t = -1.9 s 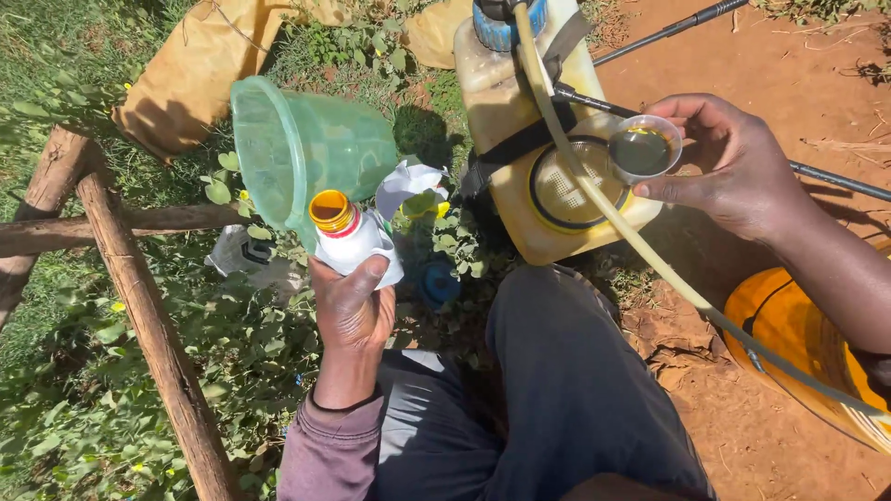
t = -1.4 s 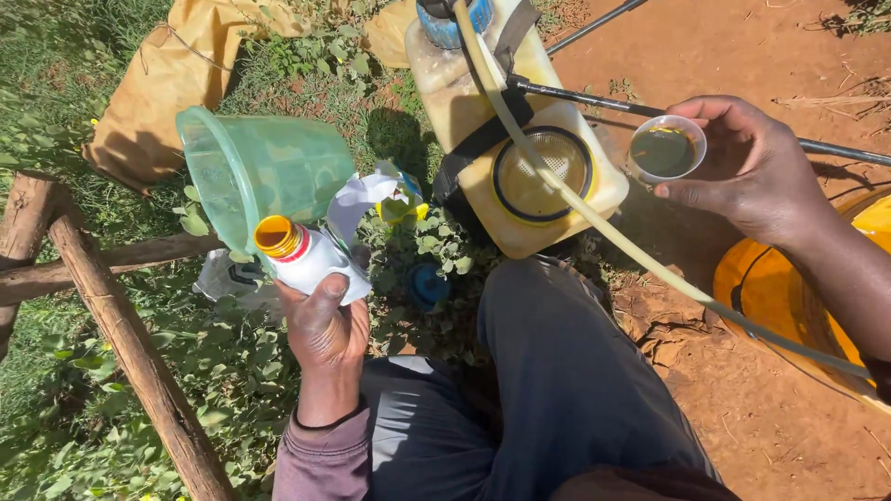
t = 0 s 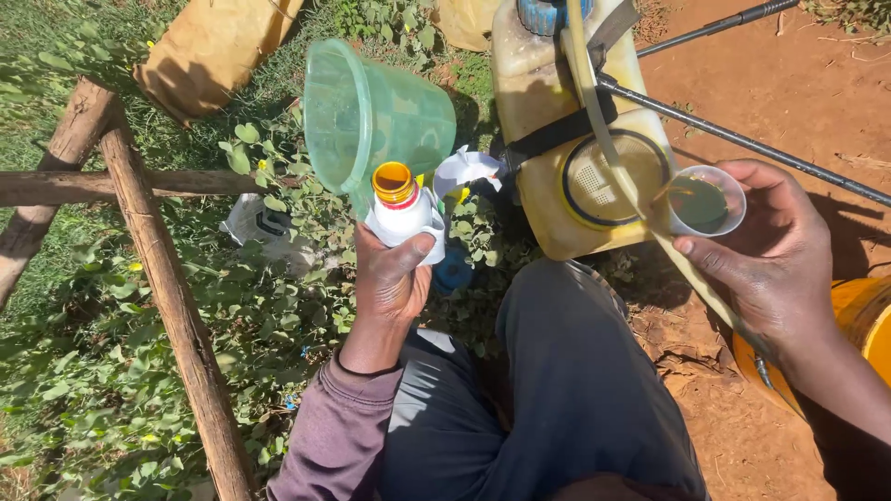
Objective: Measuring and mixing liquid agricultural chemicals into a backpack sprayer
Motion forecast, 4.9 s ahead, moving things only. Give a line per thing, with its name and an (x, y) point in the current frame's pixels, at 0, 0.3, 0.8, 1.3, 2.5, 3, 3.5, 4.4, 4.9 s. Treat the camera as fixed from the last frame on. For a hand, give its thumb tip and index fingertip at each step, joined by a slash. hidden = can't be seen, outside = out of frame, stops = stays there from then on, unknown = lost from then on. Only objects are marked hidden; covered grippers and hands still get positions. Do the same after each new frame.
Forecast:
white chemical bottle: (402, 213) (408, 195) (375, 180) (367, 166) outside outside outside outside outside
green plastic jug: (376, 122) (372, 109) (323, 114) (306, 107) (382, 430) (546, 466) outside outside outside
small clear measuring cup: (702, 203) (680, 201) (512, 164) (450, 132) (652, 412) outside outside outside outside
left hand: (431, 237)/(391, 171) (435, 214)/(420, 172) (400, 195)/(381, 162) (386, 181)/(362, 167) outside outside outside outside outside
right hand: (676, 244)/(721, 177) (659, 243)/(702, 170) (499, 203)/(529, 154) (442, 164)/(458, 108) (637, 487)/(656, 343) outside outside outside outside

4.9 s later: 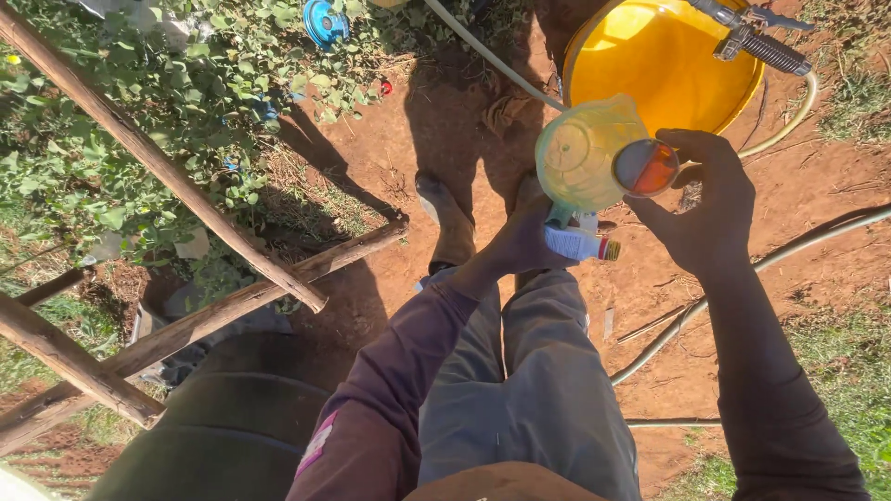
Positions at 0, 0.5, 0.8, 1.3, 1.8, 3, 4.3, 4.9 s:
white chemical bottle: (576, 244) (622, 230) (630, 232) (630, 233) (623, 232) (620, 219) (631, 221) (639, 204)
green plastic jug: (586, 153) (646, 143) (656, 144) (656, 145) (647, 144) (641, 131) (658, 141) (668, 123)
small clear measuring cup: (645, 167) (720, 159) (716, 166) (714, 183) (705, 189) (683, 142) (720, 152) (757, 138)
left hand: (581, 260)/(580, 203) (617, 249)/(618, 195) (631, 248)/(621, 206) (628, 246)/(619, 212) (620, 246)/(611, 210) (620, 235)/(612, 197) (629, 238)/(623, 195) (633, 222)/(633, 179)
right hand: (628, 191)/(669, 136) (707, 181)/(740, 135) (713, 188)/(728, 138) (717, 200)/(704, 175) (715, 200)/(691, 173) (668, 162)/(698, 117) (706, 173)/(743, 130) (733, 164)/(795, 121)

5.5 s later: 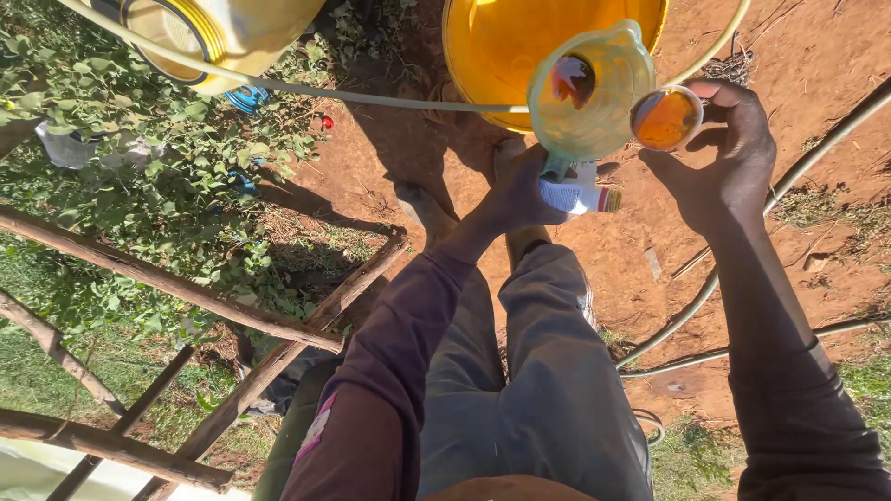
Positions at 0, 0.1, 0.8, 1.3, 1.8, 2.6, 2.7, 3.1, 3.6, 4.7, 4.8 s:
white chemical bottle: (575, 196) (577, 198) (561, 216) (440, 262) (297, 300) (203, 323) (200, 315) (187, 286) (188, 270) (195, 286) (195, 287)
green plastic jug: (590, 92) (593, 91) (561, 98) (388, 155) (222, 235) (147, 287) (142, 278) (118, 239) (120, 225) (136, 247) (136, 248)
small clear measuring cup: (665, 118) (676, 120) (658, 150) (473, 173) (209, 176) (213, 196) (214, 193) (166, 158) (82, 87) hidden hidden
left hand: (564, 214)/(562, 167) (569, 219)/(568, 167) (566, 238)/(547, 173) (447, 280)/(426, 238) (306, 316)/(269, 274) (213, 330)/(195, 324) (206, 331)/(195, 312) (194, 295)/(183, 282) (196, 276)/(182, 273) (203, 299)/(190, 290) (203, 301)/(190, 292)
right hand: (649, 146)/(692, 94) (652, 149)/(703, 94) (649, 180)/(694, 113) (512, 186)/(519, 129) (280, 163)/(248, 131) (274, 182)/(244, 157) (279, 184)/(254, 153) (261, 144)/(227, 106) (175, 56)/(127, 26) (205, 42)/(215, 47) unknown

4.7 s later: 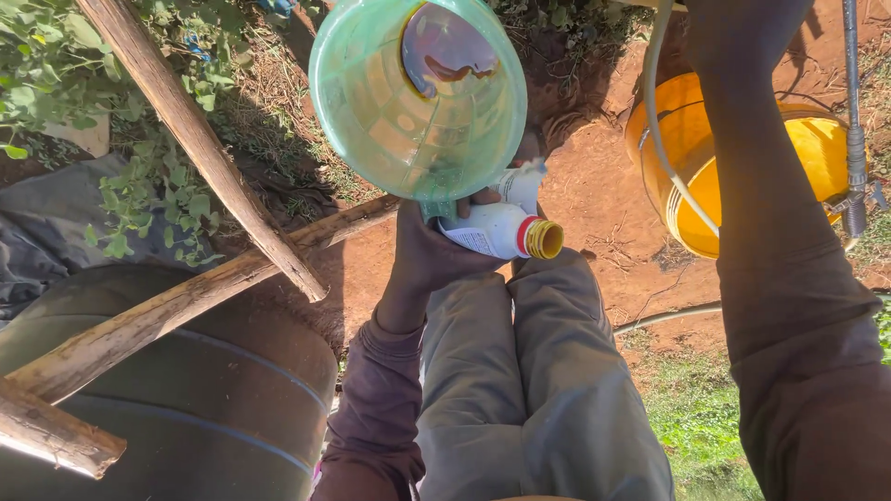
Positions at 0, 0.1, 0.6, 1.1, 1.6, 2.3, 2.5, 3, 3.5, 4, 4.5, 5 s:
white chemical bottle: (498, 231) (493, 231) (430, 234) (383, 216) (393, 192) (430, 206) (430, 203) (428, 205) (433, 204) (444, 205) stops
green plastic jug: (418, 97) (411, 96) (323, 123) (280, 145) (314, 118) (367, 99) (372, 95) (374, 101) (378, 102) (392, 103) stops
red bottle cap: hidden hidden hidden hidden (478, 115) (482, 195) (480, 193) (480, 188) (484, 185) (489, 194) (486, 189) (492, 183)
left hand: (514, 260)/(462, 222) (510, 262)/(458, 223) (447, 249)/(401, 228) (408, 216)/(372, 197) (412, 204)/(374, 191) (451, 222)/(418, 198) (451, 219)/(424, 188) (447, 218)/(414, 184) (452, 224)/(414, 199) (460, 226)/(424, 200) stops

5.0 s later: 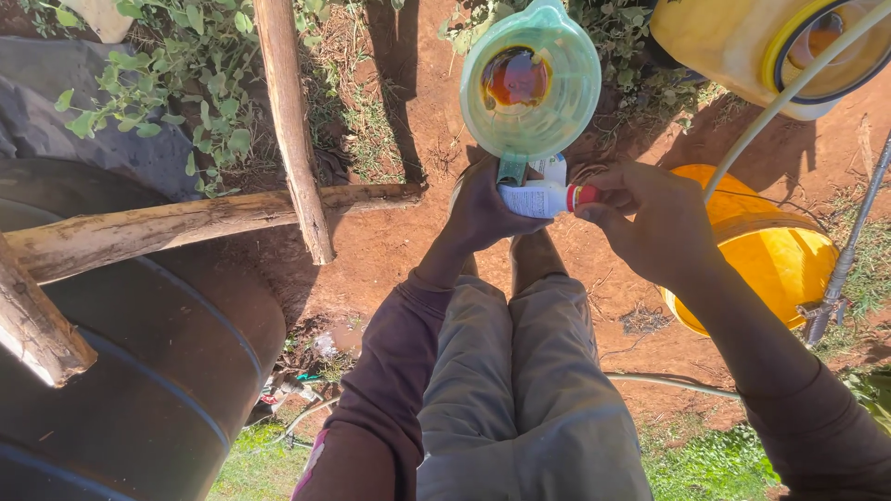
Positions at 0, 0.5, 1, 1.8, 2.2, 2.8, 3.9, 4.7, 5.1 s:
white chemical bottle: (539, 199) (539, 202) (544, 196) (545, 197) (551, 195) (559, 194) (566, 187) (596, 177) (600, 181)
green plastic jug: (530, 82) (521, 87) (534, 80) (533, 82) (540, 78) (546, 79) (550, 74) (584, 60) (592, 64)
red bottle cap: (588, 198) (604, 202) (598, 197) (595, 196) (615, 194) (611, 191) (618, 183) (659, 172) (661, 180)
left hand: (546, 223)/(516, 187) (549, 224)/(517, 187) (561, 221)/(541, 181) (554, 222)/(521, 184) (565, 220)/(545, 175) (576, 216)/(551, 174) (587, 211)/(558, 165) (613, 202)/(589, 159) (618, 206)/(593, 160)
right hand: (582, 206)/(596, 181) (597, 212)/(604, 185) (592, 210)/(599, 189) (592, 209)/(602, 175) (616, 200)/(619, 183) (614, 199)/(613, 183) (617, 192)/(624, 174) (652, 187)/(658, 157) (648, 191)/(662, 162)

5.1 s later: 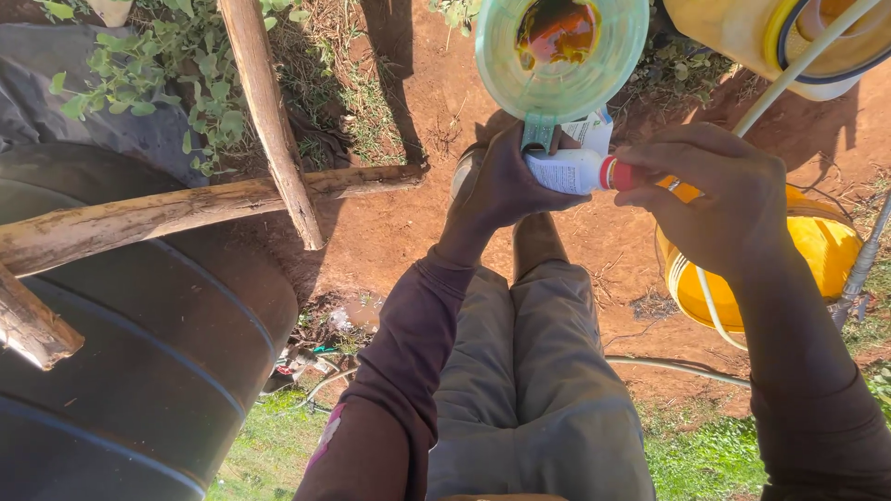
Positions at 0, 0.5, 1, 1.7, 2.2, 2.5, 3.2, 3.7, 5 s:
white chemical bottle: (571, 171) (576, 176) (580, 180) (567, 179) (561, 177) (561, 179) (560, 176) (558, 176) (581, 190)
green plastic jug: (561, 42) (574, 50) (574, 53) (563, 54) (556, 55) (556, 57) (553, 56) (551, 57) (583, 66)
red bottle cap: (626, 174) (628, 177) (635, 184) (620, 184) (618, 180) (612, 185) (615, 180) (608, 180) (640, 194)
left hand: (589, 198)/(564, 147) (596, 207)/(572, 152) (597, 209)/(574, 153) (587, 211)/(560, 157) (581, 208)/(556, 153) (579, 209)/(553, 156) (579, 207)/(553, 154) (577, 206)/(554, 154) (592, 221)/(572, 166)
right hand: (614, 184)/(626, 154) (626, 177)/(624, 181) (647, 171)/(625, 186) (615, 182)/(625, 175) (600, 204)/(629, 165) (620, 186)/(604, 180) (621, 179)/(617, 173) (616, 177)/(606, 177) (704, 166)/(694, 99)

